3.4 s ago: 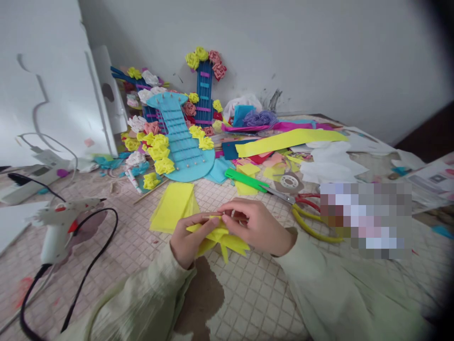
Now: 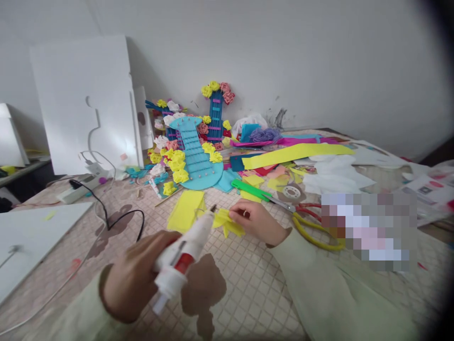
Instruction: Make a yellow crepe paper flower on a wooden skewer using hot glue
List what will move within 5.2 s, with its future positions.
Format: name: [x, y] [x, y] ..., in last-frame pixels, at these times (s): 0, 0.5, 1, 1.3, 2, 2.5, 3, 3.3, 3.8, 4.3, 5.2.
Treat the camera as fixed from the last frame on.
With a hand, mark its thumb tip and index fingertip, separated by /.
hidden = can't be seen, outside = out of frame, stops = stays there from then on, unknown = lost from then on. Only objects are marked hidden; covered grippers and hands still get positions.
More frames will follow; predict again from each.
white hot glue gun: [144, 234] [204, 256] [201, 255] [202, 254] [204, 255] [207, 255] [206, 254] [201, 252] [132, 202] [129, 205] [129, 205]

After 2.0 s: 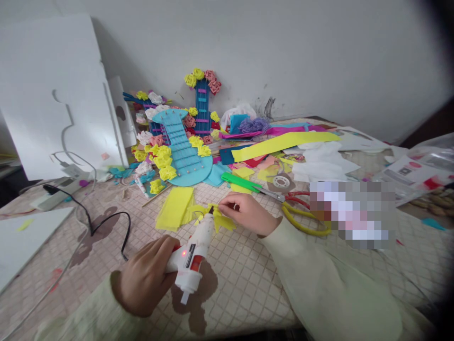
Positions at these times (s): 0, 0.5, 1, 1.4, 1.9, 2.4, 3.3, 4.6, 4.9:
white hot glue gun: [193, 253] [196, 253] [195, 251] [190, 251] [113, 205] stops
yellow crepe paper flower: [219, 218] [220, 218] [219, 217] [216, 216] [216, 216] [215, 216] [215, 214] [211, 215] [209, 214]
left hand: [174, 260]/[178, 256] [179, 261]/[182, 256] [176, 261]/[179, 257] [167, 263]/[175, 257] [130, 208]/[121, 214] [114, 214]/[97, 210] [214, 215]/[215, 211] stops

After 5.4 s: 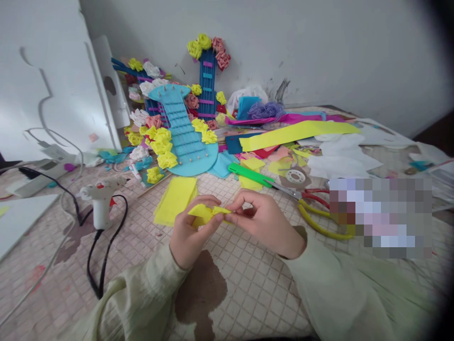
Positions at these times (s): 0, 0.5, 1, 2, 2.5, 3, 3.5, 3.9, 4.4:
yellow crepe paper flower: [209, 213] [204, 220] [198, 220] [199, 232] [193, 217] [207, 214] [202, 204] [203, 206] [205, 207]
thin wooden skewer: [229, 211] [230, 215] [226, 211] [220, 212] [217, 212] [217, 205] [224, 197] stops
left hand: [221, 214]/[221, 211] [221, 222]/[220, 216] [216, 217]/[214, 213] [220, 229]/[224, 221] [209, 214]/[206, 213] [206, 202]/[206, 204] [197, 195]/[198, 195] [194, 196]/[196, 198] [199, 197]/[200, 198]
right hand: [224, 216]/[231, 216] [225, 217]/[230, 219] [226, 217]/[218, 211] [210, 223]/[205, 226] [322, 118]/[322, 140] [217, 208]/[219, 216] [233, 200]/[229, 205] stops

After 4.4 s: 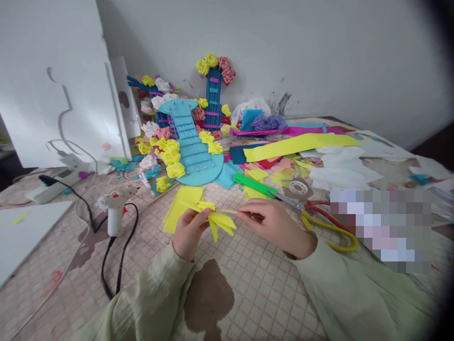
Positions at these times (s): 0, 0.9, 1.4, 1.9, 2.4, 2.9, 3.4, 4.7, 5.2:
yellow crepe paper flower: [214, 218] [215, 220] [216, 221] [217, 221] [218, 222] [216, 220] [218, 219] [238, 221] [236, 226]
thin wooden skewer: [231, 211] [232, 211] [231, 213] [230, 215] [230, 218] [236, 218] [259, 205] hidden hidden
left hand: [209, 209]/[209, 209] [209, 211]/[210, 210] [211, 214]/[209, 211] [212, 214]/[211, 213] [215, 217]/[212, 215] [207, 211]/[209, 207] [226, 223]/[222, 212] [242, 223]/[237, 225] [239, 229]/[235, 210]
right hand: [240, 214]/[236, 219] [242, 216]/[238, 217] [241, 217]/[237, 219] [240, 219]/[237, 224] [237, 221]/[236, 229] [239, 220]/[237, 227] [251, 209]/[246, 201] [249, 219]/[248, 216] [244, 221]/[240, 198]

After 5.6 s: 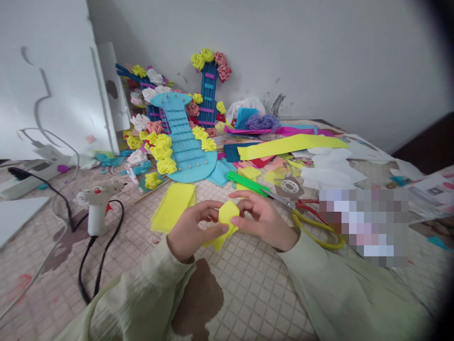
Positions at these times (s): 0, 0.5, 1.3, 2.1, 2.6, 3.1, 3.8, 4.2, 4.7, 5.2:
yellow crepe paper flower: [226, 220] [226, 216] hidden [220, 232] [221, 233] [225, 231] [217, 231] [208, 221] [213, 226] [214, 225]
thin wooden skewer: hidden hidden [239, 221] [230, 217] [226, 217] [233, 220] [234, 211] [221, 203] [225, 202] [227, 206]
right hand: [233, 221]/[229, 198] [232, 219]/[230, 200] [241, 221]/[240, 225] [239, 217]/[227, 210] [240, 221]/[228, 221] [231, 226]/[229, 210] [227, 213]/[226, 208] [214, 207]/[219, 206] [226, 204]/[224, 204] [224, 210]/[229, 208]

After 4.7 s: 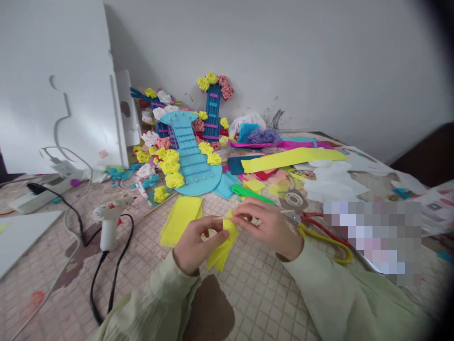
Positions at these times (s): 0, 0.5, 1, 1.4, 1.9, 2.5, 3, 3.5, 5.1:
left hand: [229, 232]/[231, 230] [230, 232]/[231, 232] [228, 228]/[228, 232] [228, 231]/[228, 230] [223, 228]/[225, 225] [225, 229]/[226, 223] [227, 230]/[228, 217] [228, 226]/[227, 226] [225, 222]/[221, 207]
right hand: [236, 220]/[234, 219] [234, 225]/[239, 223] [235, 226]/[235, 222] [233, 227]/[235, 216] [236, 225]/[233, 217] [236, 225]/[235, 220] [235, 225]/[236, 224] [234, 230]/[231, 230] [235, 227]/[231, 227]

